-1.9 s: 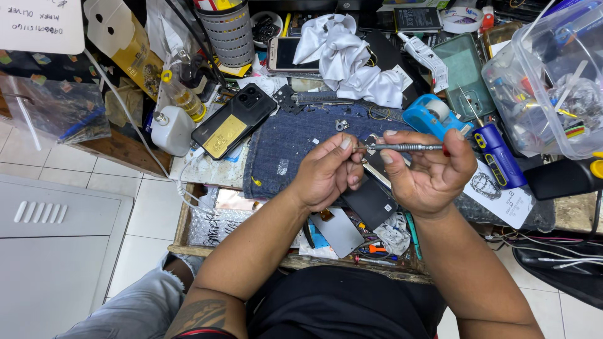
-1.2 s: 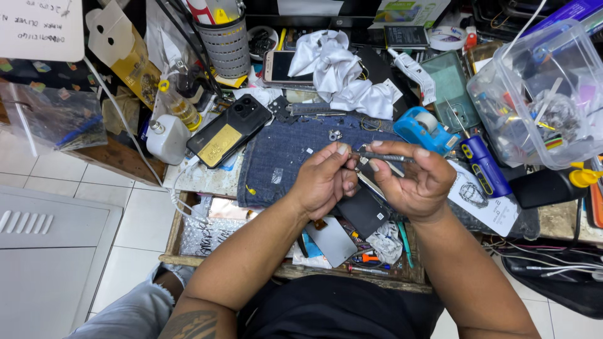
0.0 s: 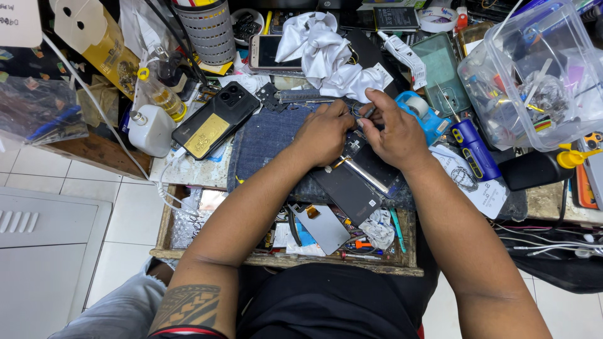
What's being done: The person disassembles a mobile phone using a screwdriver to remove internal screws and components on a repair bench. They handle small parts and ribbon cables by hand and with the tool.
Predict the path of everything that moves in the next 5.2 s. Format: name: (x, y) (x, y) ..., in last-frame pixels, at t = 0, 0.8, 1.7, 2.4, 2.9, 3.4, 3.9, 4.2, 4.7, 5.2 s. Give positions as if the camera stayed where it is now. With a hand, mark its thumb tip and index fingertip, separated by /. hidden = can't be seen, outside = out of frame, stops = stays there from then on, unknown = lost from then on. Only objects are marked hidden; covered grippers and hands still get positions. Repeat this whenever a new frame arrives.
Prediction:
left hand: (344, 133)/(353, 129) (324, 108)/(329, 97) (283, 147)/(283, 143) (286, 140)/(292, 138) (289, 143)/(292, 140) (293, 142)/(292, 139) (289, 145)/(292, 139) (290, 144)/(291, 140) (292, 139)/(286, 136) (287, 126)/(284, 129)
right hand: (361, 124)/(371, 91) (362, 117)/(366, 82) (360, 113)/(367, 79) (358, 118)/(365, 86) (365, 121)/(375, 82) (366, 121)/(380, 78) stops

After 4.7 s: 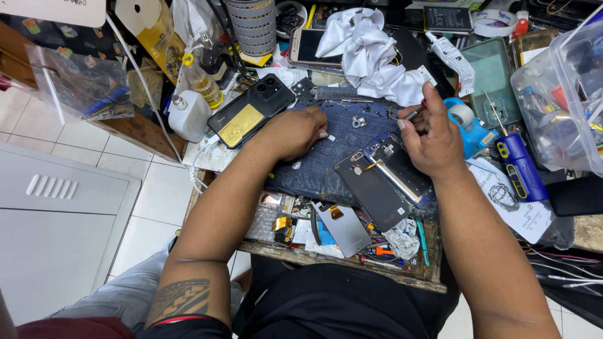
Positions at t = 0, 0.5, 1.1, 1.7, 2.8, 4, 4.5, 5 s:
silver precision screwdriver with red cap: (414, 113) (411, 112) (414, 152) (405, 152) (421, 119) stops
left hand: (325, 134)/(319, 131) (322, 121)/(318, 123) (342, 141)/(351, 148) (350, 150)/(356, 158) (386, 142)/(395, 138) (343, 118)/(347, 111) (313, 144)/(315, 141) (317, 141)/(316, 141)
right hand: (402, 123)/(430, 84) (400, 124)/(427, 82) (395, 159)/(470, 131) (387, 162)/(452, 132) (409, 129)/(438, 85) (415, 128)/(435, 91) (413, 124)/(434, 95) (416, 126)/(434, 96)

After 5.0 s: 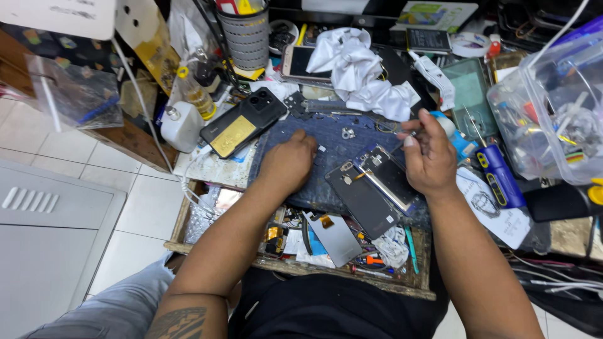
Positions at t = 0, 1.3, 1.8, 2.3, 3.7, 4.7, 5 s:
silver precision screwdriver with red cap: (413, 134) (412, 139) (410, 140) (408, 141) (436, 143) (419, 176) (421, 178)
left hand: (311, 155)/(309, 155) (303, 140)/(306, 140) (301, 137)/(295, 148) (305, 144)/(302, 143) (363, 165)/(368, 160) (369, 182)/(363, 174) (370, 182)/(363, 174)
right hand: (405, 140)/(421, 112) (400, 144)/(418, 121) (400, 144)/(420, 120) (398, 145)/(419, 118) (425, 148)/(434, 139) (404, 184)/(470, 168) (406, 186)/(468, 173)

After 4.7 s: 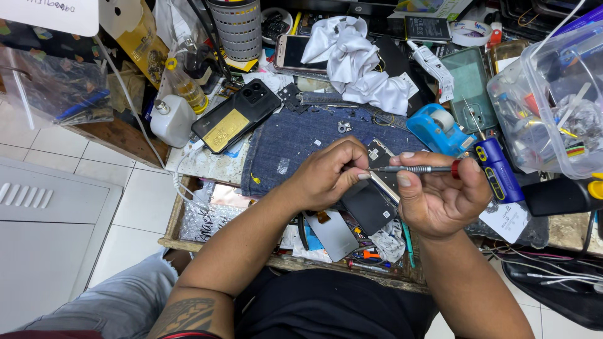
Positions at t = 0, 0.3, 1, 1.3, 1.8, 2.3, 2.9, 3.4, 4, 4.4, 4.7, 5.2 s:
silver precision screwdriver with red cap: (417, 169) (420, 171) (408, 170) (402, 138) (397, 136) (395, 137) (393, 135) (394, 135) (400, 132) (397, 134) (393, 135) (387, 139)
left hand: (367, 175)/(361, 166) (367, 175)/(361, 167) (367, 170)/(361, 162) (371, 155)/(373, 147) (367, 154)/(376, 153) (355, 139)/(366, 136) (290, 148)/(293, 141) (312, 162)/(316, 157) (321, 154)/(322, 144) (318, 152)/(318, 143) (317, 150)/(317, 143) (304, 138)/(306, 134)
right hand: (403, 177)/(470, 161) (404, 179)/(468, 166) (398, 176)/(453, 161) (393, 144)/(420, 118) (390, 143)/(409, 117) (389, 146)/(402, 116) (388, 142)/(400, 112) (385, 140)/(400, 114) (388, 140)/(405, 115) (384, 143)/(400, 116) (384, 144)/(398, 120) (385, 146)/(400, 123)

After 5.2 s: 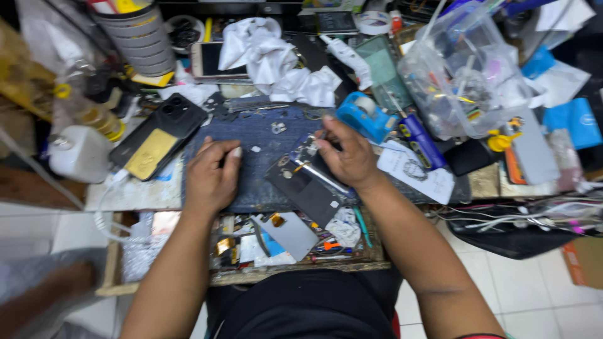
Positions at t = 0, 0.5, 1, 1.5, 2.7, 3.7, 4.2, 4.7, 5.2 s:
silver precision screwdriver with red cap: (319, 137) (330, 136) (344, 129) (363, 124) (378, 187) (379, 156) (376, 149) (374, 150) (375, 156)
left hand: (237, 149)/(239, 145) (236, 150)/(237, 144) (243, 152)/(239, 151) (242, 146)/(237, 140) (309, 186)/(312, 175) (336, 174)/(340, 156) (345, 173)/(366, 135) (340, 167)/(357, 141) (365, 169)/(363, 161)
right hand: (320, 143)/(328, 120) (324, 143)/(339, 115) (334, 136)/(358, 112) (355, 129)/(388, 105) (364, 192)/(429, 176) (366, 167)/(407, 141) (369, 155)/(389, 130) (366, 156)/(385, 130) (370, 158)/(376, 145)

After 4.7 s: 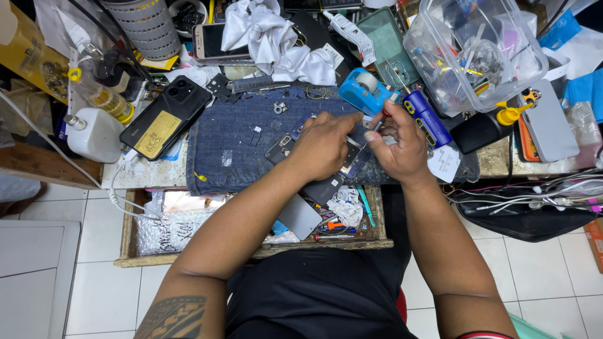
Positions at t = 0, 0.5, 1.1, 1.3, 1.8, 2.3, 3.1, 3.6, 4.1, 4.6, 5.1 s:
silver precision screwdriver with red cap: (377, 125) (377, 131) (374, 137) (373, 139) (371, 140) (371, 142) (375, 136) (385, 134) (396, 133) (408, 131) (390, 168)
left hand: (343, 145)/(360, 117) (369, 147)/(366, 138) (348, 130)/(354, 112) (282, 121)/(285, 107) (215, 139)/(216, 130) (238, 137)/(239, 133) (239, 124)/(234, 122) (302, 133)/(302, 129) (313, 133)/(312, 127) (312, 159)/(309, 144) (331, 172)/(327, 157)
right hand: (370, 133)/(387, 103) (372, 133)/(378, 119) (369, 134)/(360, 109) (376, 136)/(360, 120) (373, 133)/(361, 118) stops

